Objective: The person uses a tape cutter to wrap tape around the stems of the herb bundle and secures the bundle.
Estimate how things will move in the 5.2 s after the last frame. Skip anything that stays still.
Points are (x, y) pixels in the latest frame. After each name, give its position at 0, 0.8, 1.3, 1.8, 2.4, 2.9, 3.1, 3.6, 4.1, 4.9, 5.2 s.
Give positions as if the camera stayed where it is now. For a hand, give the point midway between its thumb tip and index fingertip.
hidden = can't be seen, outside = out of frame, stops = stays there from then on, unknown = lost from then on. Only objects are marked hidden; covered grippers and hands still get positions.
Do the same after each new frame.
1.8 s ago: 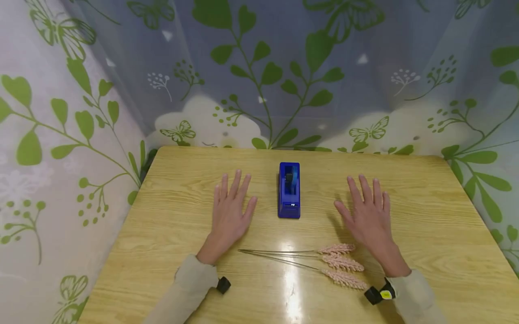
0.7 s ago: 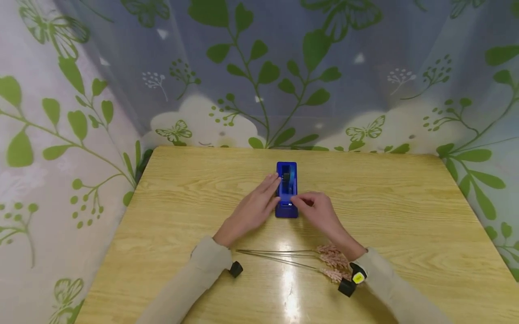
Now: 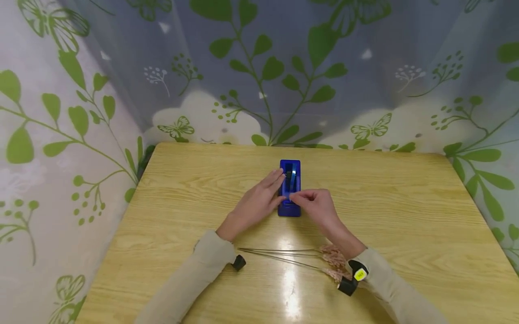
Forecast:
pink dried herb bundle: (328, 261) (328, 261) (328, 261) (328, 261) (328, 261) (328, 261) (351, 267) (349, 266) (353, 266) (353, 272) (352, 259)
right hand: (289, 194) (290, 214) (293, 226) (293, 238) (290, 239) stops

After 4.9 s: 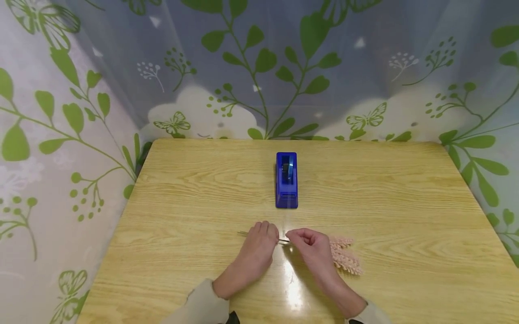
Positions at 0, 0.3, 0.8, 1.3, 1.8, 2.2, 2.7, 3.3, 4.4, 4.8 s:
pink dried herb bundle: (338, 254) (336, 241) (333, 233) (333, 231) (334, 232) (335, 230) (335, 231) (336, 230) (341, 235) (340, 248)
left hand: (270, 237) (277, 231) (283, 231) (284, 230) stops

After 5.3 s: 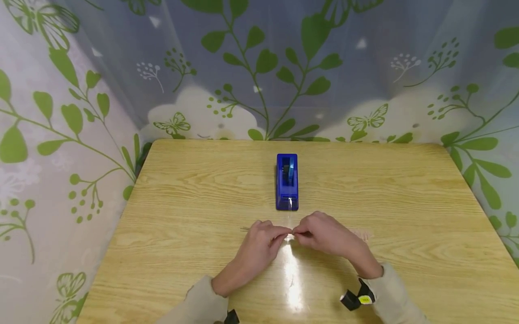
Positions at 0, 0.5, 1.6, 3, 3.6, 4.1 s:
pink dried herb bundle: (350, 238) (348, 226) (352, 230) (291, 232) stops

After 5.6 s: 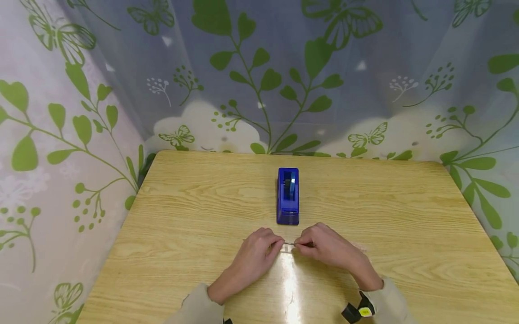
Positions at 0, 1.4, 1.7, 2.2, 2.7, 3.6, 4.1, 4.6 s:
pink dried herb bundle: (292, 244) (348, 244) stops

